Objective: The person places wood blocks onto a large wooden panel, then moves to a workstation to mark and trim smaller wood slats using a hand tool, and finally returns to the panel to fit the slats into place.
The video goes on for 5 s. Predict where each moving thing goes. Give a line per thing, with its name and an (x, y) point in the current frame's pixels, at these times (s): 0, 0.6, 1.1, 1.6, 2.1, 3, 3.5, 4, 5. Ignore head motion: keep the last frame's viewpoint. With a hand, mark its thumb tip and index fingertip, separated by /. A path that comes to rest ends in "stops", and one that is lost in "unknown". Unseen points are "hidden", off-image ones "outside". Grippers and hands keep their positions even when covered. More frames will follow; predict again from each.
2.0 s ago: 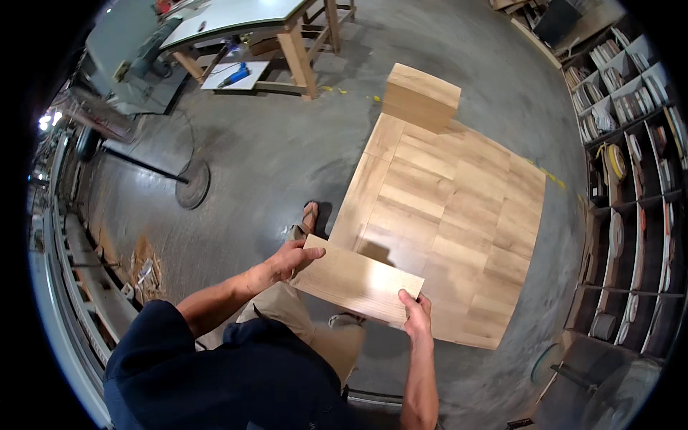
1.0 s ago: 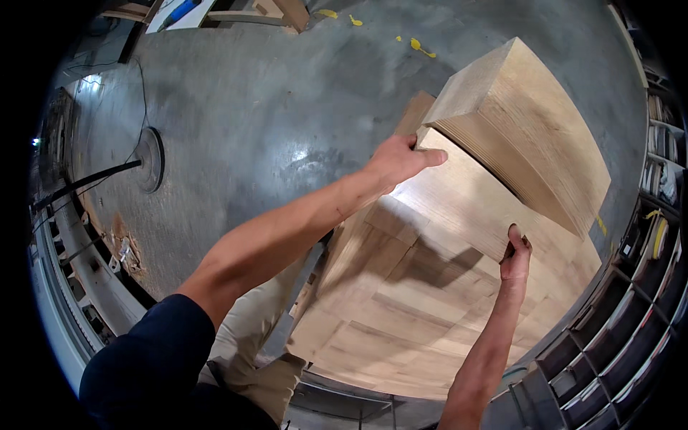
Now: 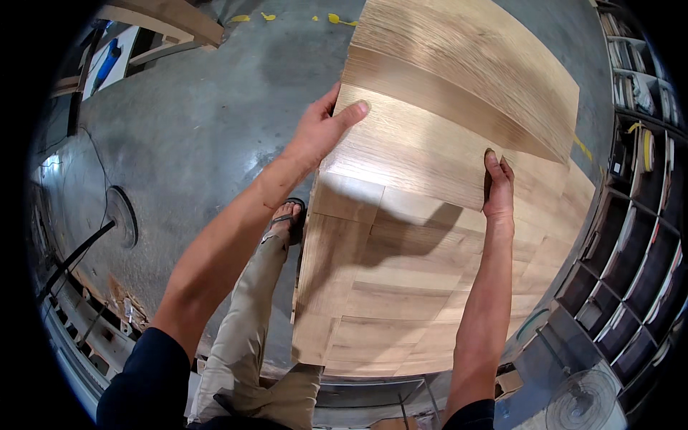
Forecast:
stack of light wood boards: (414, 148) (409, 145) (417, 144) (432, 145) (406, 145) (416, 148) (440, 170) (440, 170) hidden
left hand: (369, 106)/(359, 89) (358, 97)/(349, 89) (317, 145)/(335, 159) (277, 163)/(316, 166) (305, 115)/(327, 98) (329, 96)/(335, 78) (204, 281)/(204, 277) (306, 369)/(302, 366) outside
right hand: (489, 153)/(485, 149) (491, 152)/(487, 149) (510, 158)/(498, 151) (513, 157)/(500, 150) (510, 160)/(499, 151) (504, 157)/(491, 150) (350, 384)/(348, 382) (328, 427)/(328, 421) outside

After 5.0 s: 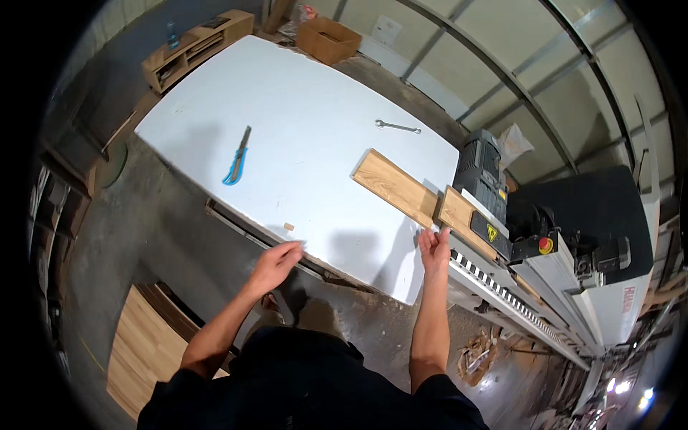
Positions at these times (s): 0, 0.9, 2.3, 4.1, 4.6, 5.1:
stack of light wood boards: (396, 187) (396, 187) (396, 187) (388, 194) (400, 199) (397, 202)
light wood board: (464, 220) (394, 195) hidden hidden hidden hidden
left hand: (300, 254)/(300, 246) (359, 173)/(358, 164) (363, 190)/(364, 184) (337, 161)/(335, 145) (387, 197)/(399, 183) (366, 169)/(368, 149)
right hand: (448, 229)/(434, 232) (417, 236)/(411, 246) (360, 223)/(351, 223) (400, 221)/(406, 219) (376, 219)/(397, 212) (372, 224)/(394, 212)

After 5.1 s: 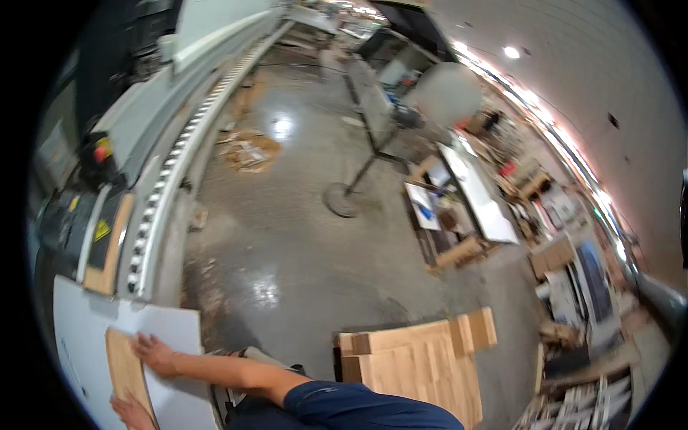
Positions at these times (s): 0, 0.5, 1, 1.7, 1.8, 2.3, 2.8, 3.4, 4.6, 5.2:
stack of light wood boards: (128, 374) (106, 405) (106, 405) (114, 399) (113, 401) (114, 396) (120, 395) (125, 406) (124, 398) (115, 411)
light wood board: (110, 247) (110, 247) (119, 305) (137, 381) (138, 382) hidden hidden hidden hidden hidden
light wood board: hidden hidden hidden hidden hidden hidden hidden hidden (111, 262) (134, 378)
left hand: (122, 386)/(108, 390) (111, 337)/(103, 342) (126, 362)/(123, 354) (139, 408)/(130, 422) (140, 411)/(133, 425) (138, 409)/(131, 424) (141, 408)/(141, 411) (147, 415)/(149, 416) (150, 421)/outside (144, 415)/(137, 413)
right hand: (156, 367)/(134, 346) (147, 337)/(142, 320) (123, 351)/(111, 334) (137, 396)/(115, 373) (131, 380)/(110, 353) (128, 332)/(128, 320) (129, 324)/(129, 321) (130, 325)/(130, 322) (119, 281)/(121, 290) (146, 348)/(152, 359)

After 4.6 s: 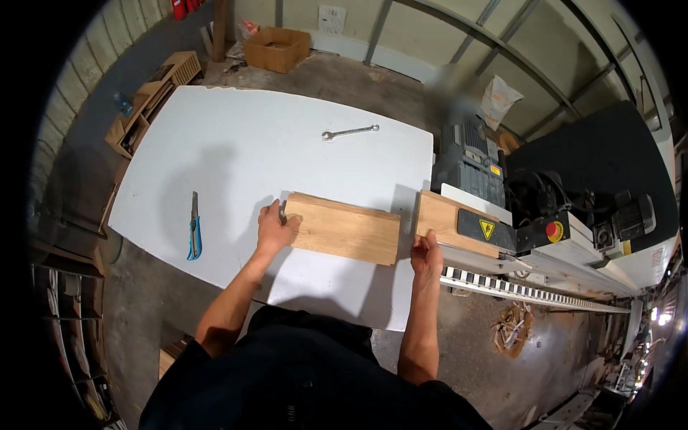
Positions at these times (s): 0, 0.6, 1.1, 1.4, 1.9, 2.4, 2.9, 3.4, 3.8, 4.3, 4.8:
stack of light wood boards: (343, 229) (347, 229) (345, 229) (345, 225) (340, 227) (342, 226) (337, 230) (231, 304) (241, 397) outside outside
light wood board: (454, 224) (349, 230) hidden hidden hidden hidden hidden hidden hidden hidden hidden
left hand: (297, 219)/(284, 205) (310, 225)/(309, 210) (308, 217)/(298, 215) (307, 216)/(297, 217) (296, 239)/(284, 206) (298, 237)/(284, 198) (300, 251)/(288, 216) (225, 339)/(198, 330) (255, 423)/(254, 422) outside outside
right hand: (436, 230)/(427, 232) (380, 258)/(367, 259) (397, 232)/(395, 239) (386, 233)/(390, 244) (381, 258)/(401, 232) (387, 257)/(403, 234) (397, 252)/(407, 231) (271, 245)/(261, 223) (211, 359)/(199, 348) outside outside

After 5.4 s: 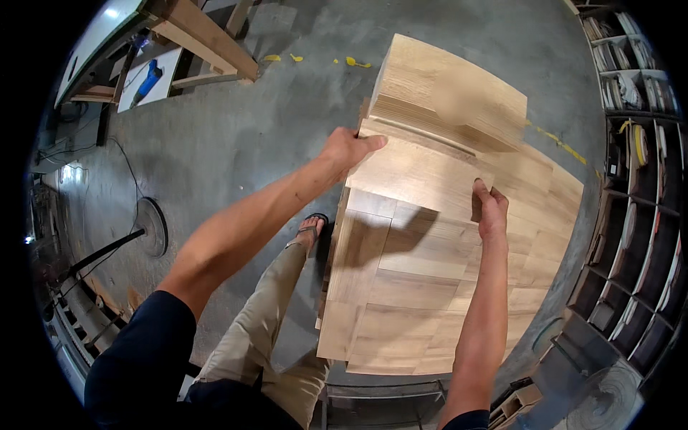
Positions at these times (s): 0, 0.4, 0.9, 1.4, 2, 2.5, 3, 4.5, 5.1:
stack of light wood boards: (417, 172) (429, 163) (447, 168) (462, 166) (456, 162) (465, 165) (470, 176) (467, 170) (463, 169)
left hand: (384, 142)/(372, 144) (390, 131)/(379, 133) (397, 150)/(384, 143) (397, 159)/(379, 146) (393, 169)/(363, 158) (390, 156)/(371, 151) (368, 125)/(374, 121) (373, 129)/(372, 109) (381, 132)/(373, 112)
right hand: (476, 180)/(474, 187) (483, 170)/(482, 180) (489, 170)/(489, 171) (510, 187)/(497, 190) (490, 188)/(469, 184) (507, 168)/(493, 166) unknown

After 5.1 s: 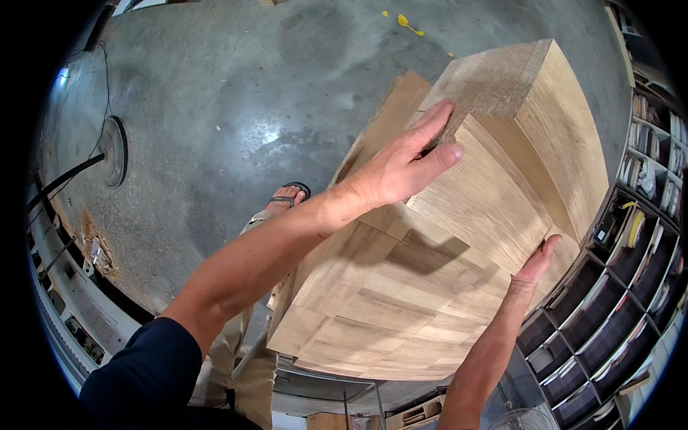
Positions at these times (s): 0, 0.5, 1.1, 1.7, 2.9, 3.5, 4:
stack of light wood boards: (486, 196) (483, 189) (473, 184) (456, 147) hidden hidden hidden
left hand: (458, 151)/(446, 108) (453, 141)/(441, 105) (450, 140)/(435, 105) (195, 245)/(192, 252) (325, 381)/(318, 380) outside outside
right hand: (560, 237)/(541, 218) (557, 232)/(542, 212) (559, 243)/(533, 219) (268, 382)/(265, 376) outside outside outside

